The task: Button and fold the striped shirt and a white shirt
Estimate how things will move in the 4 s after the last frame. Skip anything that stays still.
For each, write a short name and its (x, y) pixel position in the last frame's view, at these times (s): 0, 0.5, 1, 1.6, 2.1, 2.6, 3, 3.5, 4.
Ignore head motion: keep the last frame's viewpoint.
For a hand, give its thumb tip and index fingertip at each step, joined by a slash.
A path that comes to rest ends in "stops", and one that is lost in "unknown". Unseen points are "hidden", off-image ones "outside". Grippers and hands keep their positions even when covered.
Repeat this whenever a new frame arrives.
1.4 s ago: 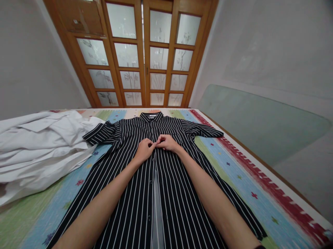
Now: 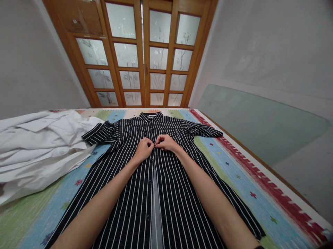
left hand: (152, 144)/(153, 147) (153, 143)/(153, 146) (153, 143)/(154, 145) (153, 142)/(154, 145) (153, 142)/(154, 145) (152, 143)/(153, 146) (150, 145)/(152, 144) (149, 150)/(152, 147) (151, 160)/(153, 159)
right hand: (156, 147)/(157, 144) (155, 146)/(157, 143) (155, 147)/(157, 144) (156, 147)/(157, 144) (154, 145)/(156, 146) (156, 144)/(157, 145) (154, 143)/(154, 144) (155, 143)/(154, 144) (157, 169)/(153, 163)

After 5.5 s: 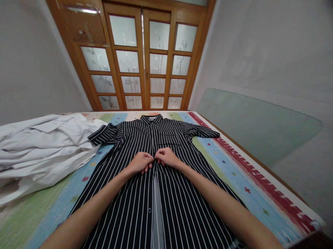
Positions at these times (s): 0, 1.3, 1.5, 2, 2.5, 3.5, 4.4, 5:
left hand: (153, 159)/(154, 163) (154, 156)/(152, 160) (157, 157)/(154, 162) (155, 160)/(154, 163) (155, 160)/(153, 162) (151, 159)/(153, 160) (152, 183)/(154, 183) (153, 182)/(154, 184)
right hand: (157, 157)/(156, 160) (154, 160)/(155, 160) (158, 157)/(156, 160) (157, 158)/(155, 160) (156, 159)/(156, 160) (154, 160)/(154, 161) (158, 181)/(163, 180) (155, 183)/(162, 182)

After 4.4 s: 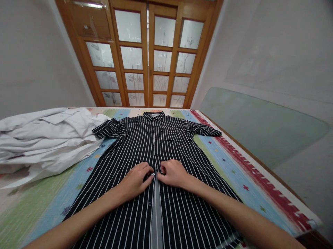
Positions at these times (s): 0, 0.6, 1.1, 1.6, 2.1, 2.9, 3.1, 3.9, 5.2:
left hand: (152, 176)/(154, 176) (153, 175)/(154, 178) (156, 174)/(157, 174) (156, 175)/(152, 176) (157, 175)/(149, 175) (158, 175)/(151, 175) (157, 175)/(149, 174) (157, 175)/(155, 174) (155, 172)/(156, 168)

